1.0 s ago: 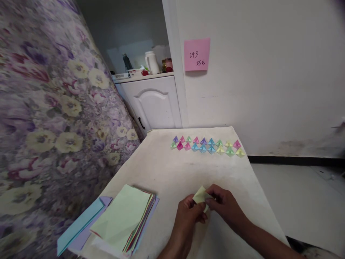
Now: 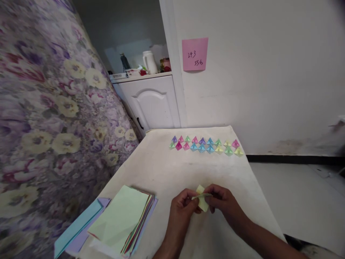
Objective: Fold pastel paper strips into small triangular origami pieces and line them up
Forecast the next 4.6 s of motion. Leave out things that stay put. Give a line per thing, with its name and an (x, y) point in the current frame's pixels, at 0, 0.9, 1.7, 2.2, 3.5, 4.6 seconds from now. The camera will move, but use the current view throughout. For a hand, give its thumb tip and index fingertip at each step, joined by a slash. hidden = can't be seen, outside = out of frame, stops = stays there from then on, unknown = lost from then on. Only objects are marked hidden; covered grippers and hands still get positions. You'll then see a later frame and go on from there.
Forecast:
left hand: (200, 198)/(201, 200) (199, 198)/(201, 202) (199, 199)/(198, 199) (199, 198)/(196, 192) (201, 198)/(202, 203) (208, 206)/(207, 210)
right hand: (206, 199)/(205, 199) (209, 202)/(207, 201) (205, 198)/(208, 190) (204, 200)/(205, 196) (206, 200)/(207, 194) (204, 197)/(206, 201)

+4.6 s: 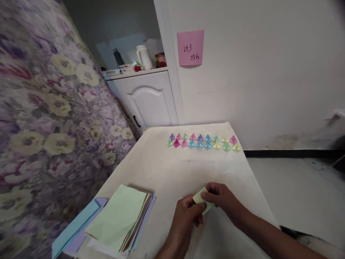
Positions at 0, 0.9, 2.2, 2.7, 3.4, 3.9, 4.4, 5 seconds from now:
left hand: (205, 203)/(205, 206) (205, 202)/(200, 200) (199, 194)/(198, 197) (194, 192)/(198, 199) (200, 194)/(199, 202) (203, 198)/(200, 205) (203, 200)/(201, 205) (204, 199)/(205, 200)

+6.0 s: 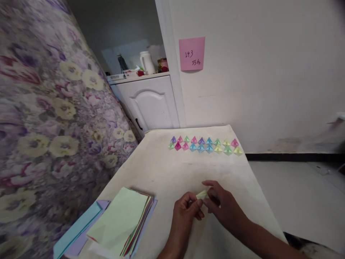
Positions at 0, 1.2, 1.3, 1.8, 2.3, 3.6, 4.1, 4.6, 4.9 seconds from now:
right hand: (207, 201)/(203, 189) (208, 197)/(208, 195) (209, 198)/(208, 197) (207, 201)/(209, 202) (207, 203)/(204, 210) (205, 202)/(207, 203) (206, 201)/(204, 196) (204, 202)/(202, 197) (204, 202)/(202, 199)

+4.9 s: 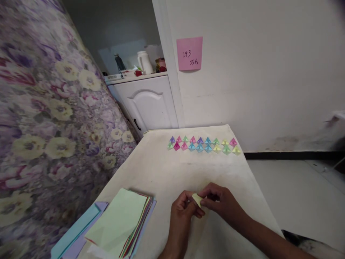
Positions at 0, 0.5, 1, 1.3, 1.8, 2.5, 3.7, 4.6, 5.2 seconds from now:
left hand: (198, 198)/(200, 201) (199, 203)/(196, 199) (201, 201)/(201, 197) (202, 202)/(200, 198) (204, 203)/(200, 198) (201, 202)/(197, 196) (198, 202)/(201, 196) (198, 200)/(203, 192) (199, 199)/(203, 199)
right hand: (203, 202)/(201, 199) (204, 202)/(201, 197) (206, 202)/(201, 195) (207, 202)/(201, 196) (206, 200)/(203, 197) (204, 202)/(203, 201) (206, 201)/(204, 203) (204, 198)/(206, 201) (204, 194)/(205, 198)

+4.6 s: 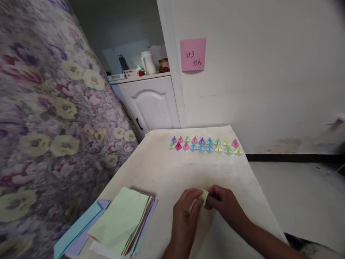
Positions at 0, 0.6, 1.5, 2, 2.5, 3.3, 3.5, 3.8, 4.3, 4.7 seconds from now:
pale yellow origami paper: (204, 196) (204, 201) (202, 200) (204, 201) stops
left hand: (200, 200)/(205, 192) (201, 199)/(205, 199) (199, 197)/(199, 199) (200, 198)/(199, 199) (200, 198)/(199, 199) (202, 198)/(199, 198) (203, 199)/(201, 200) (203, 198)/(203, 199) (205, 203)/(205, 198) (201, 206)/(204, 201)
right hand: (206, 198)/(208, 201) (206, 194)/(206, 198) (207, 196)/(205, 198) (211, 199)/(205, 200) (211, 202)/(207, 203) stops

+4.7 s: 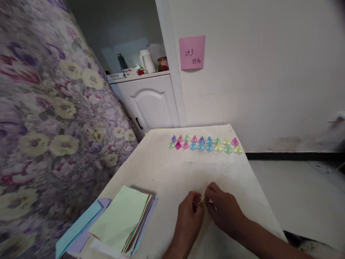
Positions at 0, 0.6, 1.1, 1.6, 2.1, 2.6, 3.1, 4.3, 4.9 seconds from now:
pale yellow origami paper: (203, 201) (202, 204) (203, 210) (210, 215) (209, 216) (210, 215) (210, 213) (214, 218) (215, 220)
left hand: (200, 204)/(204, 200) (199, 206)/(204, 209) (199, 207)/(203, 209) (202, 214)/(207, 210) (203, 218)/(209, 216) (204, 210)/(210, 217) (204, 215)/(208, 208) (212, 228)/(216, 215) (210, 221)/(216, 219)
right hand: (211, 203)/(207, 204) (208, 209)/(204, 209) (208, 209)/(206, 210) (215, 203)/(210, 201) (214, 206)/(212, 208) (212, 205)/(212, 209) (215, 206)/(213, 206) (219, 209)/(214, 213) (218, 212)/(216, 218)

